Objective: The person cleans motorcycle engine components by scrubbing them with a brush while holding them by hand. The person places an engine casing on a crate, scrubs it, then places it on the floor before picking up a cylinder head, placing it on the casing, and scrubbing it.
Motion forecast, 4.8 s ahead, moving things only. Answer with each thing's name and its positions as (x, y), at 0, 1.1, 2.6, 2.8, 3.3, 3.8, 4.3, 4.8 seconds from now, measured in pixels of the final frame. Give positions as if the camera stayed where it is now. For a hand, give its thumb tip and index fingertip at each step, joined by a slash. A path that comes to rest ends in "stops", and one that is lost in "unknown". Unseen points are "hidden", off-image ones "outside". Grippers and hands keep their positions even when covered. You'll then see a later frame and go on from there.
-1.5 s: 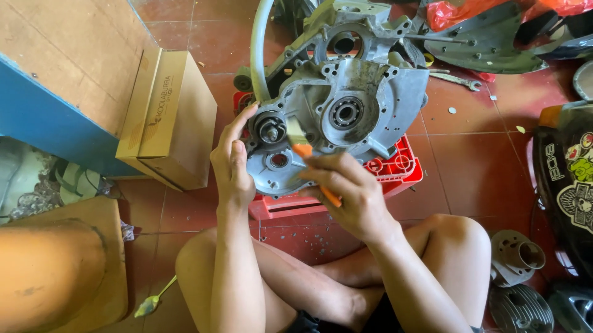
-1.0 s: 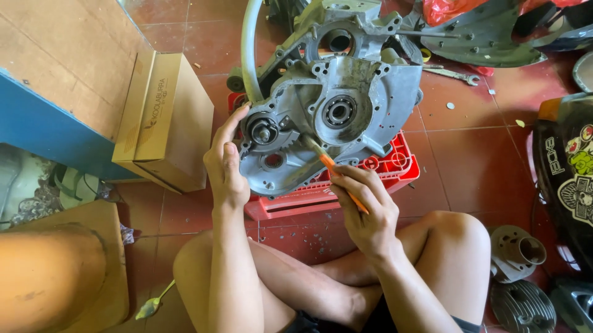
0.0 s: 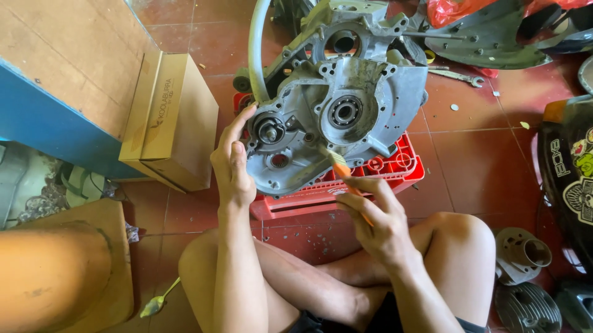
orange-handled paintbrush: (346, 176) (329, 196) (341, 182) (345, 183) (323, 194) (364, 186) (337, 187) (372, 186)
right hand: (341, 200)/(335, 197) (325, 233)/(314, 222) (339, 209)/(330, 207) (342, 211)/(332, 206) (323, 226)/(315, 222) (350, 220)/(340, 213) (334, 215)/(325, 210) (374, 211)/(367, 207)

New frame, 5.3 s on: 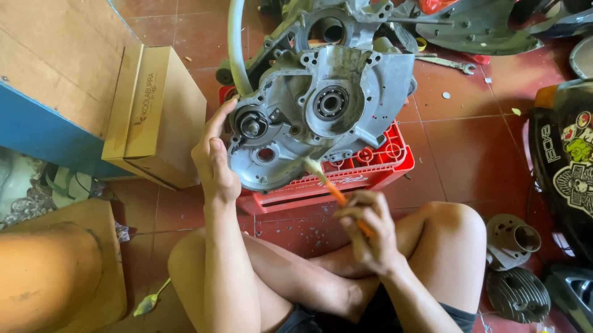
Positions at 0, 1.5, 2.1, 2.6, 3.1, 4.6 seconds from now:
orange-handled paintbrush: (337, 194) (398, 113) (416, 98) (425, 93) (400, 127) (418, 95)
right hand: (347, 216)/(339, 212) (406, 141)/(406, 130) (438, 110)/(446, 106) (441, 107)/(450, 105) (413, 148)/(416, 143) (433, 117)/(429, 113)

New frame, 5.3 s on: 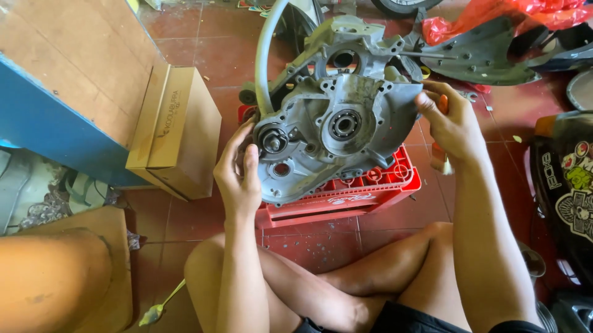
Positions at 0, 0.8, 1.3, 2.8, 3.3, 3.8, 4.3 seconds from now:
orange-handled paintbrush: (442, 134) (443, 147) (541, 193) outside (531, 236) (512, 237) hidden
grey engine casing half with kick-start lever: (332, 132) (342, 136) (440, 155) (562, 175) (491, 165) (464, 171) (458, 175)
left hand: (254, 149)/(251, 126) (276, 158)/(262, 145) (347, 170)/(343, 148) (466, 160)/(469, 170) (441, 158)/(442, 168) (415, 168)/(418, 177) (414, 171)/(416, 180)
right hand: (422, 99)/(422, 86) (426, 119)/(429, 97) (530, 181)/(545, 144) outside (521, 209)/(531, 193) (496, 209)/(509, 198) (488, 218)/(498, 209)

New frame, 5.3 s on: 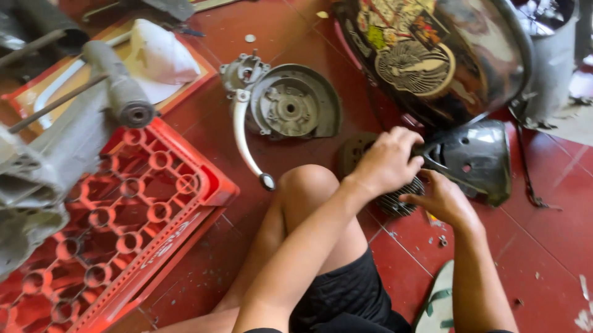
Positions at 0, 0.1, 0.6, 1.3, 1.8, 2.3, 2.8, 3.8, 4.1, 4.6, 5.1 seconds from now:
orange-handled paintbrush: hidden hidden hidden hidden (310, 264) (202, 284) (187, 263) (193, 241) (167, 257) (115, 307) (141, 305)
finned dark grey cylinder head: (400, 198) (402, 198) (409, 196) (386, 211) (235, 238) (97, 265) (70, 268) (58, 264) (54, 259) (54, 254) (56, 254)
left hand: (417, 161)/(418, 142) (426, 186)/(426, 169) (388, 205)/(403, 178) (368, 202)/(378, 198) (194, 251)/(218, 214) (51, 278)/(68, 243) (29, 291)/(39, 265) (13, 293)/(26, 257) (15, 284)/(24, 254) (15, 278)/(21, 251) (18, 277)/(26, 252)
right hand: (403, 202)/(421, 177) (403, 211)/(414, 184) (397, 223)/(427, 183) (381, 241)/(428, 196) (273, 250)/(271, 216) (136, 264)/(143, 228) (119, 248)/(116, 223) (229, 210)/(192, 201) (198, 250)/(198, 249) (124, 310)/(121, 311) (153, 301)/(149, 304)

